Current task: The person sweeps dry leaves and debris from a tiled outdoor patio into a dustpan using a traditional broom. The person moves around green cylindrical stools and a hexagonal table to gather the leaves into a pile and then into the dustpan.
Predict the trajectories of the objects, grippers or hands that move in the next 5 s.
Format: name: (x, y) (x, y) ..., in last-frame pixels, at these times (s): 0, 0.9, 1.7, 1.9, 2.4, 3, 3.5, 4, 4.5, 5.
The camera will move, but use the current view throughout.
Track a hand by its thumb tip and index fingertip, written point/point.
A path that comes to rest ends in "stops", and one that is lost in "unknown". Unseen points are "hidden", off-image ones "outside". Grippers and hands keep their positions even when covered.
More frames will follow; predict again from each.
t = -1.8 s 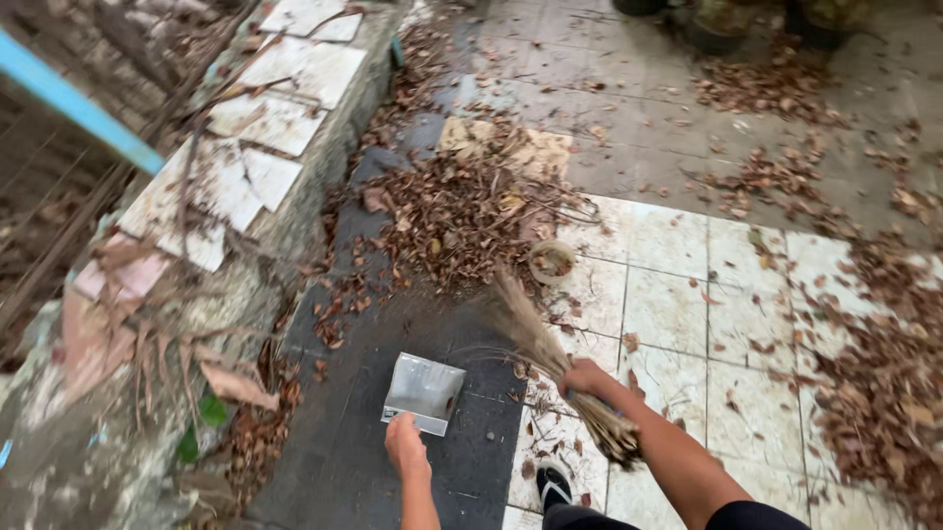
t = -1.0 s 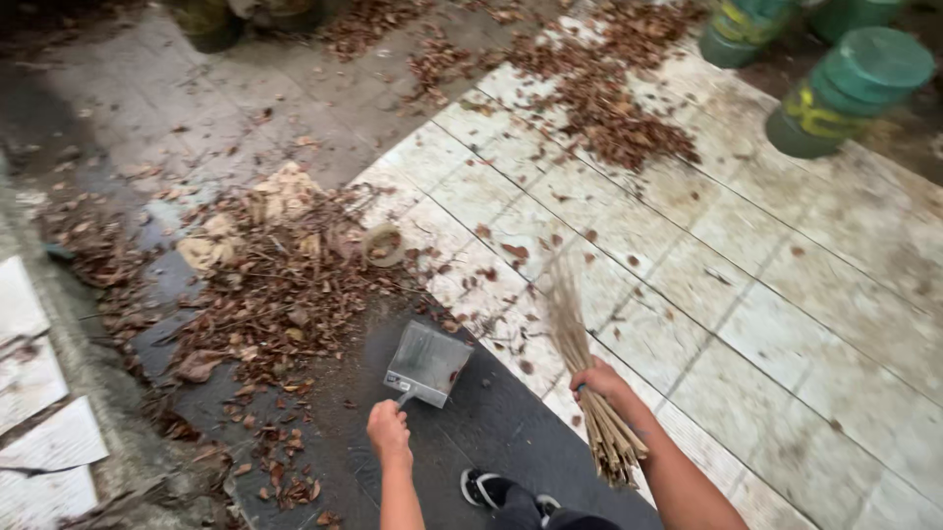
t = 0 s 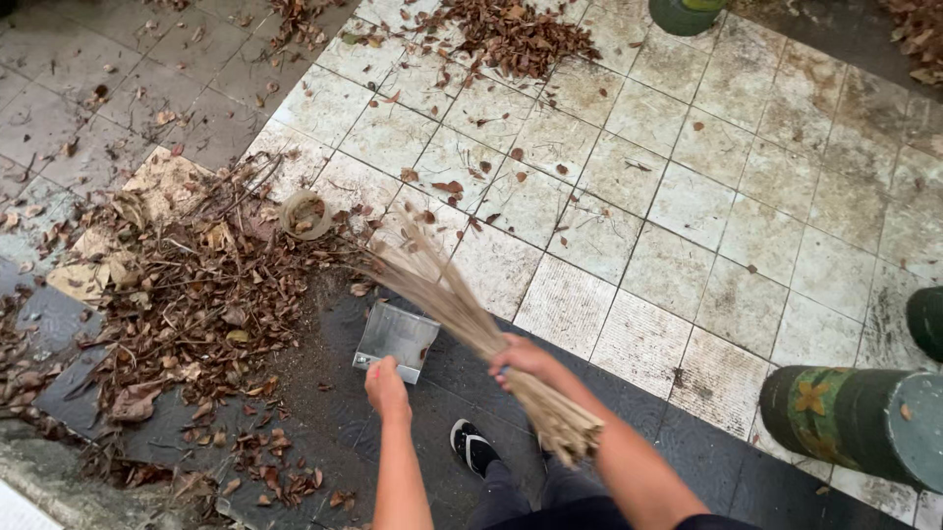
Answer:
stick broom: (483, 339) (573, 331) (600, 270) (699, 273) (569, 231) (591, 223) (714, 196) (630, 172) (719, 153) (649, 101)
metal dustpan: (395, 342) (416, 304) (507, 238) (527, 225) (502, 188) (529, 175) (554, 137) (576, 106) (571, 96) (585, 93)
left hand: (390, 360)/(394, 363) (414, 315)/(417, 319) (508, 248)/(503, 255) (520, 235)/(516, 243) (496, 190)/(494, 199) (523, 154)/(518, 170) (547, 131)/(541, 143) (573, 96)/(564, 108) (565, 81)/(555, 93) (583, 67)/(573, 83)
right hand: (494, 370)/(489, 344) (567, 355)/(571, 331) (607, 300)/(600, 267) (678, 293)/(687, 277) (582, 263)/(577, 244) (577, 247)/(588, 236) (694, 212)/(704, 205) (634, 191)/(634, 184) (687, 166)/(690, 170) (651, 135)/(653, 120)

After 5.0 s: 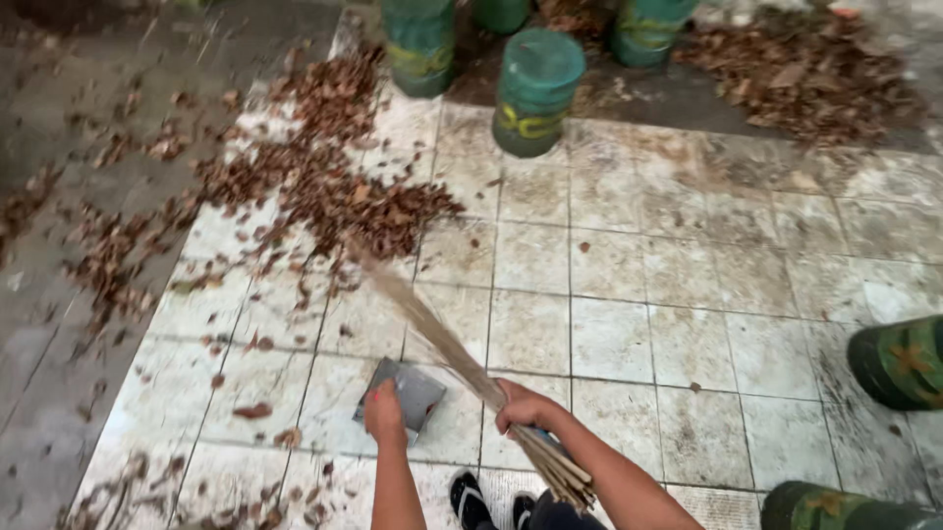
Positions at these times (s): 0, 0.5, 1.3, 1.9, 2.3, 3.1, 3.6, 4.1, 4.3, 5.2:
stick broom: (474, 377) (651, 333) (557, 287) (558, 238) (483, 248) (491, 213) (475, 182) (545, 139) (534, 139) (503, 125)
metal dustpan: (405, 396) (442, 324) (427, 300) (405, 265) (392, 249) (397, 216) (418, 218) (403, 165) (402, 163) (391, 128)
left hand: (388, 378)/(386, 386) (407, 325)/(402, 334) (413, 293)/(412, 304) (389, 265)/(389, 278) (381, 252)/(383, 263) (386, 222)/(388, 232) (396, 206)/(399, 217) (394, 171)/(390, 187) (397, 171)/(398, 185) (385, 143)/(387, 153)
right hand: (499, 426)/(490, 386) (624, 345)/(626, 346) (549, 312)/(550, 306) (549, 252)/(551, 238) (480, 270)/(477, 273) (485, 231)/(487, 236) (490, 191)/(486, 188) (536, 140)/(538, 146) (515, 150)/(516, 157) (494, 141)/(497, 147)

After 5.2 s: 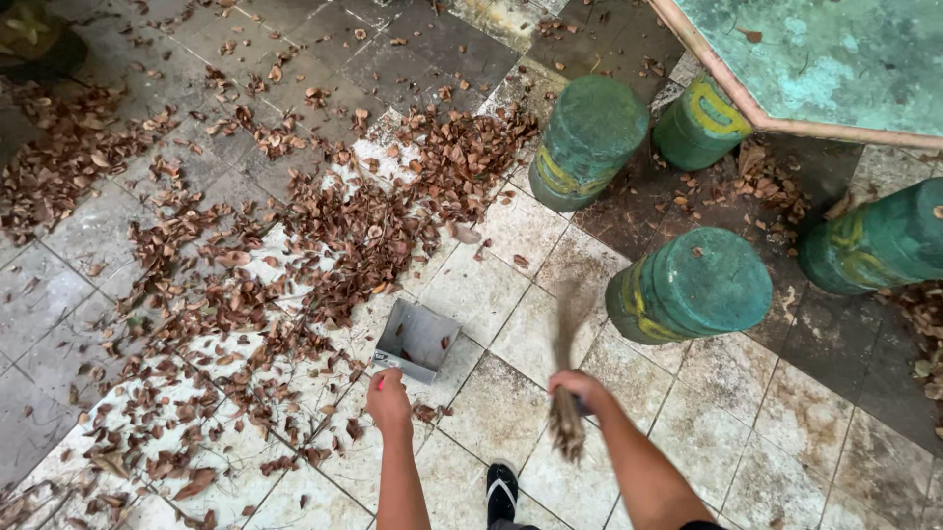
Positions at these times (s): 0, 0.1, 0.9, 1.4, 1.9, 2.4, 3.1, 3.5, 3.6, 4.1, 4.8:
stick broom: (564, 368) (524, 364) (480, 311) (531, 254) (480, 233) (512, 192) (530, 151) (533, 137) (540, 128) (486, 112) (503, 64)
metal dustpan: (415, 340) (416, 331) (396, 268) (402, 243) (403, 206) (428, 174) (425, 131) (430, 109) (434, 101) (419, 97) (417, 87)
left hand: (395, 371)/(397, 372) (398, 362)/(401, 365) (382, 297)/(385, 302) (397, 256)/(397, 264) (414, 206)/(410, 218) (418, 183)/(414, 194) (416, 139)/(413, 152) (426, 110)/(423, 123) (429, 105)/(425, 118) (417, 92)/(412, 108) (408, 78)/(402, 95)
right hand: (544, 390)/(546, 391) (520, 397)/(520, 390) (467, 336)/(470, 331) (530, 283)/(535, 260) (508, 267)/(499, 249) (511, 211)/(512, 215) (522, 162)/(524, 172) (525, 148)/(526, 149) (523, 138)/(524, 143) (501, 131)/(498, 127) (525, 79)/(521, 86)

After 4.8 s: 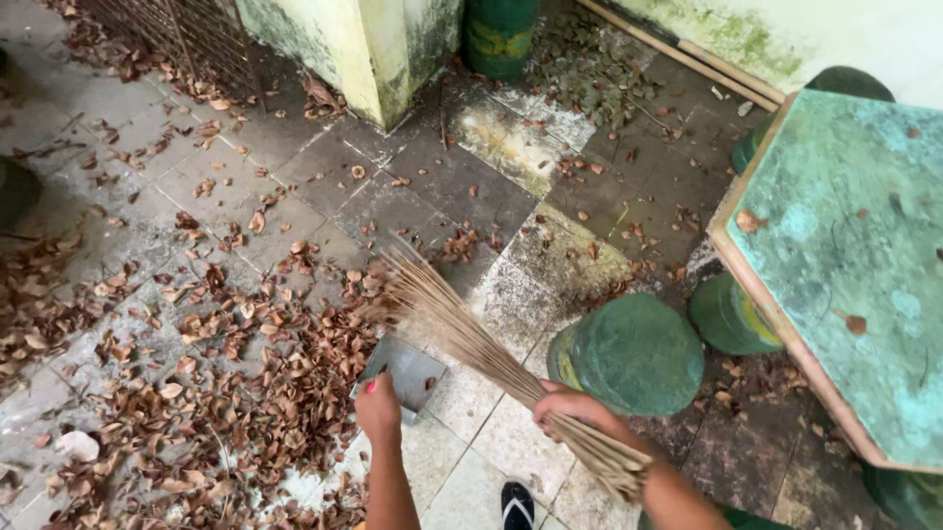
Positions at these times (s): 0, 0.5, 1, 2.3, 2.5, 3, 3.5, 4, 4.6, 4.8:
stick broom: (513, 377) (561, 323) (527, 366) (401, 384) (434, 344) (517, 241) (486, 251) (435, 257) (480, 185) (438, 209)
metal dustpan: (401, 375) (410, 358) (408, 369) (312, 418) (320, 375) (390, 286) (385, 298) (360, 266) (368, 235) (363, 226)
left hand: (388, 375)/(381, 381) (415, 355)/(408, 361) (405, 370)/(401, 377) (304, 411)/(307, 415) (305, 376)/(310, 381) (386, 327)/(390, 330) (385, 329)/(387, 329) (361, 298)/(361, 301) (368, 253)/(367, 257) (371, 244)/(370, 249)
right hand: (544, 416)/(537, 409) (542, 344)/(544, 344) (548, 401)/(540, 366) (418, 402)/(422, 397) (450, 361)/(447, 364) (497, 262)/(498, 264) (505, 269)/(496, 252) (445, 281)/(444, 282) (472, 210)/(474, 214) (458, 228)/(458, 228)

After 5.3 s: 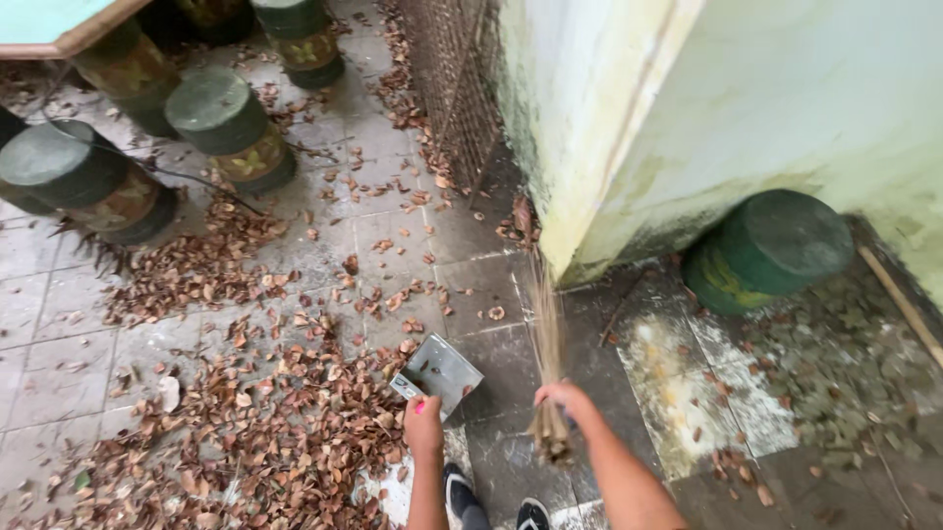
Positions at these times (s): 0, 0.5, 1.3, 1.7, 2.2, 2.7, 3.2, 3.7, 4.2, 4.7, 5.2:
stick broom: (550, 371) (511, 330) (507, 287) (534, 262) (544, 240) (557, 278) (522, 274) (398, 320) (445, 260) (456, 214) (463, 227)
metal dustpan: (438, 377) (396, 332) (385, 297) (431, 265) (447, 272) (427, 276) (391, 294) (321, 336) (326, 288) (374, 245) (376, 245)
left hand: (434, 398)/(433, 400) (401, 346)/(400, 350) (401, 311)/(396, 316) (441, 307)/(439, 311) (459, 305)/(456, 311) (446, 305)/(443, 312) (399, 320)/(397, 325) (349, 345)/(345, 351) (345, 307)/(342, 313) (385, 276)/(383, 281) (388, 268)/(386, 271)
right hand: (531, 402)/(534, 399) (510, 353)/(512, 355) (515, 315)/(506, 298) (532, 290)/(535, 290) (551, 275)/(553, 262) (557, 305)/(549, 293) (531, 299)/(525, 285) (422, 341)/(414, 330) (471, 278)/(467, 262) (463, 239)/(469, 228) (481, 249)/(478, 241)

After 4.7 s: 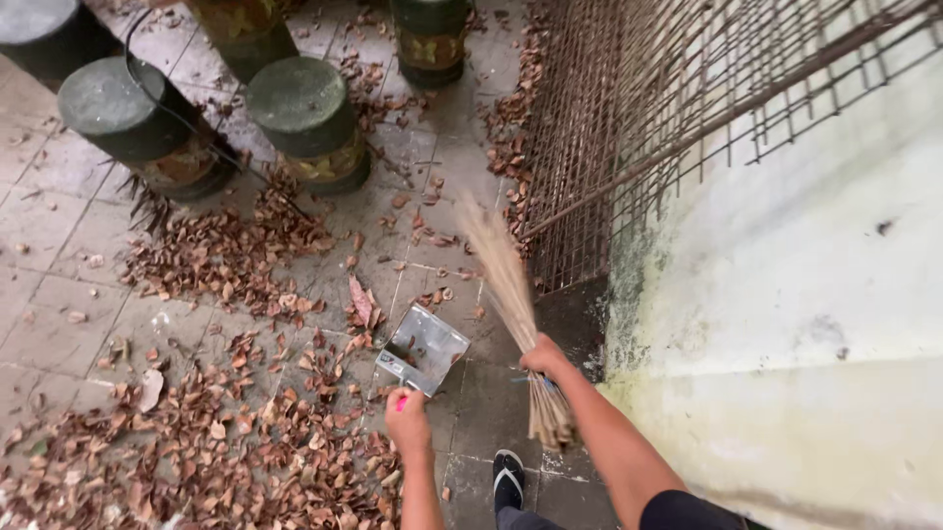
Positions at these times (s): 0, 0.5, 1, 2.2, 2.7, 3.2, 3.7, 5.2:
stick broom: (523, 330) (523, 357) (479, 365) (369, 398) (481, 343) (512, 291) (465, 306) (451, 311)
metal dustpan: (421, 350) (422, 354) (381, 352) (271, 390) (322, 336) (364, 327) (361, 322) (351, 318)
left hand: (418, 392)/(414, 396) (425, 388)/(422, 391) (389, 392)/(385, 394) (284, 418)/(283, 420) (335, 372)/(332, 376) (375, 362)/(371, 366) (362, 349)/(360, 353) (341, 318)/(342, 324)
right hand: (518, 366)/(530, 348) (533, 397)/(533, 378) (499, 413)/(499, 394) (386, 441)/(388, 432) (459, 364)/(461, 360) (514, 323)/(515, 301) (489, 334)/(480, 317) (445, 342)/(449, 338)

